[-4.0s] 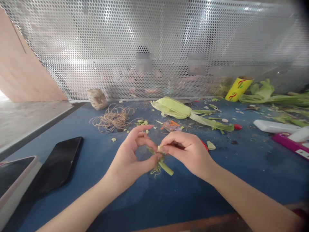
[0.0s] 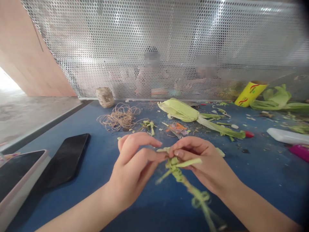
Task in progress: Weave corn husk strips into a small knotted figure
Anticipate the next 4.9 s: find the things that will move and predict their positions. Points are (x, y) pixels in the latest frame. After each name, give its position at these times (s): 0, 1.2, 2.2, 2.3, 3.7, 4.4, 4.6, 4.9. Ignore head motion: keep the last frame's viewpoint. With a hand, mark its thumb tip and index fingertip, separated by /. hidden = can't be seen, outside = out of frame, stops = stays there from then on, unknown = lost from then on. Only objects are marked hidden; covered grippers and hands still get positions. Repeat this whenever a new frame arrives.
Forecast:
knotted corn husk figure: (180, 176) (168, 180) (170, 188) (172, 187) (170, 183) (169, 175) (169, 179) (169, 183)
left hand: (154, 156)/(161, 160) (164, 160)/(153, 142) (165, 159)/(149, 120) (166, 158)/(150, 121) (165, 161)/(150, 121) (161, 153)/(150, 122) (163, 155)/(148, 118) (162, 159)/(149, 119)
right hand: (172, 153)/(173, 152) (170, 167)/(167, 157) (169, 162)/(168, 160) (170, 162)/(171, 159) (171, 158)/(167, 161) (169, 153)/(169, 152) (167, 155)/(168, 155) (166, 159)/(165, 161)

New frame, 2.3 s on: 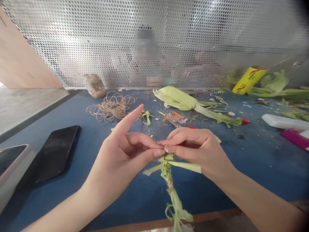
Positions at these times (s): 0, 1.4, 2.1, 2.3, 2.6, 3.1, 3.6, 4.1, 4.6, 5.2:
knotted corn husk figure: (168, 179) (166, 174) (166, 166) (165, 170) (165, 174) (172, 185) (171, 194) (166, 175) (171, 186) (167, 176)
left hand: (162, 149)/(143, 108) (160, 152)/(143, 108) (156, 143)/(143, 110) (158, 145)/(141, 106) (157, 149)/(141, 106) (160, 159)/(151, 111) (159, 164)/(150, 116) (154, 155)/(136, 111) (158, 161)/(148, 122) (154, 158)/(140, 114)
right hand: (166, 152)/(167, 149) (167, 148)/(163, 151) (165, 142)/(165, 142) (163, 145)/(164, 145) (162, 149)/(161, 151) (162, 158)/(164, 156) (165, 165)/(167, 165) (165, 156)/(167, 163) (168, 164)/(163, 171) (163, 160)/(172, 160)

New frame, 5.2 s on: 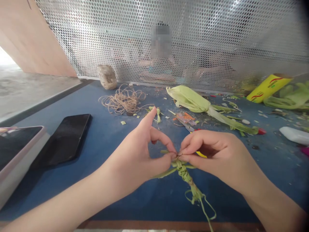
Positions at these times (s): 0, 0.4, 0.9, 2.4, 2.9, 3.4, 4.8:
knotted corn husk figure: (186, 177) (191, 175) (191, 176) (192, 152) (188, 168) (190, 164) (173, 158)
left hand: (171, 156)/(157, 108) (177, 155)/(159, 112) (176, 155)/(157, 112) (186, 156)/(150, 85) (185, 162)/(161, 84) (179, 162)/(169, 86) (169, 149)/(188, 111)
right hand: (181, 158)/(191, 160) (195, 165)/(185, 173) (183, 157)/(191, 163) (207, 165)/(192, 165) unknown

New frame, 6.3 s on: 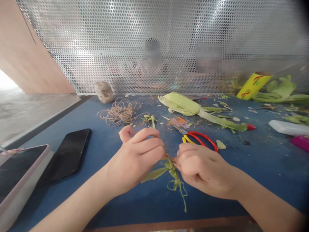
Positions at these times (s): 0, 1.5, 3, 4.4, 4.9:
knotted corn husk figure: (173, 173) (175, 147) (176, 149) (176, 147) (173, 150)
left hand: (157, 152)/(162, 161) (166, 151)/(169, 139) (157, 146)/(156, 127) (162, 146)/(156, 135) (161, 146)/(157, 143)
right hand: (182, 169)/(193, 187) (172, 154)/(172, 146) (175, 150)/(181, 149) (170, 150)/(176, 147) (172, 151)/(175, 151)

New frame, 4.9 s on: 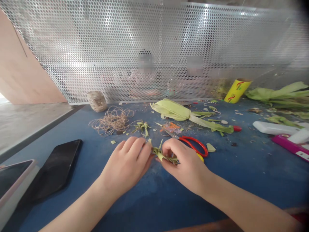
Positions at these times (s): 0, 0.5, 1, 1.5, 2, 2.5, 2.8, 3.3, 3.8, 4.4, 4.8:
knotted corn husk figure: (163, 157) (163, 153) (163, 153) (162, 155) (161, 155) (162, 152) (160, 152) (162, 155) (164, 155) (166, 151) (155, 149)
left hand: (151, 154)/(148, 151) (148, 152)/(150, 154) (153, 151)/(158, 164) (148, 144)/(149, 161) (146, 148)/(146, 157) (152, 149)/(153, 162) (152, 153)/(153, 167) (151, 166)/(150, 168) (152, 155)/(148, 162) (146, 154)/(145, 159) (139, 146)/(142, 150)
right hand: (162, 158)/(165, 158) (165, 155)/(167, 155) (168, 153)/(168, 156) (162, 157)/(164, 159) (162, 158)/(165, 159) (167, 154)/(167, 157) (166, 153)/(166, 158) (164, 158)/(164, 161) (159, 162)/(165, 160) (164, 155)/(167, 156) (186, 148)/(189, 145)

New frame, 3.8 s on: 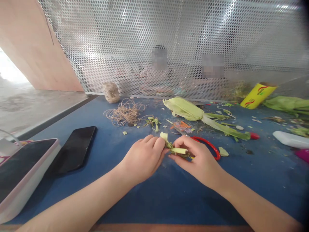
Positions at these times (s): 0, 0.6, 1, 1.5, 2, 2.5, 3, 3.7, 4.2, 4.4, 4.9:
knotted corn husk figure: (177, 150) (179, 147) (167, 143) (163, 145) (160, 144) (161, 140) (168, 140) (172, 137) (173, 136) (173, 137) (167, 146)
red and yellow scissors: (193, 138) (193, 138) (191, 140) (192, 136) (197, 164) (190, 170) (188, 165) (190, 165) (192, 165) (194, 162) (192, 159)
left hand: (166, 149)/(161, 154) (159, 146)/(158, 152) (152, 138)/(155, 142) (154, 140)/(152, 145) (143, 141)/(152, 141) (145, 142)/(152, 144) (151, 136)/(151, 142) (150, 140)/(152, 146) (148, 143)/(152, 147) (141, 146)/(149, 147) (143, 145)/(148, 150)
right hand: (172, 156)/(178, 155) (177, 150)/(181, 151) (197, 148)/(201, 145) (202, 149)/(201, 144) (203, 149)/(199, 195) (194, 155)/(193, 195) (187, 154)/(186, 191) (196, 165)/(190, 183) (202, 168)/(195, 183) (200, 163)/(198, 179) (192, 154)/(200, 174)

